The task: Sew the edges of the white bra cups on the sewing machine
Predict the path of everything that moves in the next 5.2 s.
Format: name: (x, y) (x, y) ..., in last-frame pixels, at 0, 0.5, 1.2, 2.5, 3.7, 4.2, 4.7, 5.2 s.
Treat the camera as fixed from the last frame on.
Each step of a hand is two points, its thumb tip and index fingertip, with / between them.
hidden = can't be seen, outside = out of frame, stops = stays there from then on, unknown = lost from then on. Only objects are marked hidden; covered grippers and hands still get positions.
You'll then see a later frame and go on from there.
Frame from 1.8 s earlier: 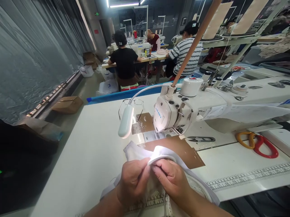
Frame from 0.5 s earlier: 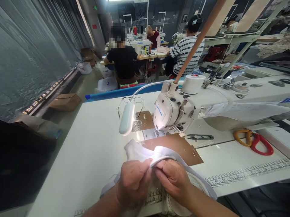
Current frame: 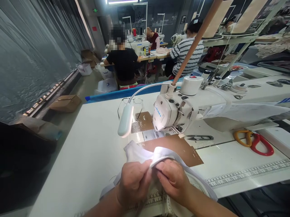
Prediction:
left hand: (148, 172)/(153, 161) (150, 172)/(155, 162) (150, 172)/(156, 165) (150, 172)/(155, 164) (152, 172)/(157, 165) (154, 176)/(160, 168) (152, 174)/(158, 167) (152, 173)/(157, 165)
right hand: (160, 169)/(154, 172) (159, 169)/(155, 174) (161, 170)/(157, 175) (161, 170)/(156, 174) (162, 170)/(159, 176) (162, 169)/(158, 174) (161, 169)/(159, 175) (162, 171)/(153, 173)

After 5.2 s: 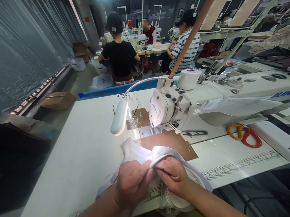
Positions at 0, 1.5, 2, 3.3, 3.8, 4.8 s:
left hand: (148, 169)/(153, 161) (150, 173)/(155, 163) (149, 172)/(154, 163) (146, 167)/(151, 160) (147, 167)/(154, 159) (143, 159)/(149, 160)
right hand: (158, 168)/(149, 170) (158, 164)/(155, 172) (155, 165)/(155, 172) (154, 165)/(155, 176) (153, 161)/(156, 170) (150, 152)/(151, 159)

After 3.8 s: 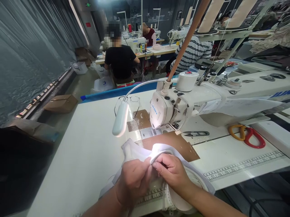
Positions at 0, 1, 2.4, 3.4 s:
white lace bra: (155, 175) (152, 176) (155, 182) (155, 189)
left hand: (148, 168)/(155, 160) (144, 160)/(150, 161) (149, 166)/(151, 171) (152, 171)/(153, 174)
right hand: (154, 162)/(158, 171) (151, 153)/(152, 160) (154, 148)/(160, 155) (154, 161)/(159, 167)

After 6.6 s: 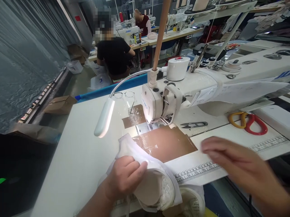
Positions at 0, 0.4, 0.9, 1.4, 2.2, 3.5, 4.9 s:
left hand: (140, 167)/(147, 163) (140, 176)/(147, 169) (141, 178)/(148, 169) (141, 174)/(148, 167) (141, 177)/(148, 168) (145, 170)/(151, 169) (147, 167)/(151, 171)

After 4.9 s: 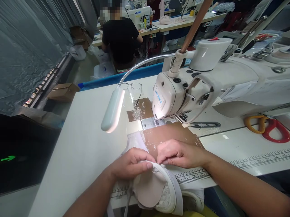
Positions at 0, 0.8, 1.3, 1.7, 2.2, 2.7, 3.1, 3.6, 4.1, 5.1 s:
white lace bra: (152, 179) (152, 178) (152, 179) (151, 170) (161, 174) (170, 199) (160, 190) (152, 187) (152, 184) (147, 172)
left hand: (153, 164)/(156, 169) (154, 161)/(155, 166) (153, 163)/(155, 166) (144, 150)/(147, 149) (136, 151)/(137, 140) (159, 190)/(158, 171) (148, 180)/(143, 198) (146, 190)/(142, 200) (145, 185)/(143, 198) (143, 177)/(143, 158)
right hand: (163, 164)/(158, 168) (163, 161)/(160, 166) (165, 161)/(158, 166) (166, 149)/(165, 153) (168, 155)/(166, 160) (183, 186)/(178, 187) outside/(179, 214) outside outside outside/(157, 208)

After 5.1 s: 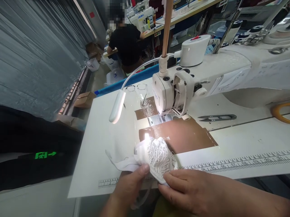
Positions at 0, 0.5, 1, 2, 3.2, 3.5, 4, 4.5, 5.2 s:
white lace bra: (152, 160) (150, 161) (136, 168) (159, 156) (157, 155) (156, 154) (154, 152) (150, 142) (147, 140)
right hand: (178, 200)/(160, 189) (176, 201)/(159, 192) (175, 188)/(170, 196) (171, 150)/(168, 153) (213, 167)/(210, 169) (175, 165)/(169, 168) (175, 163)/(164, 159) (172, 145)/(163, 144) (169, 144)/(158, 141)

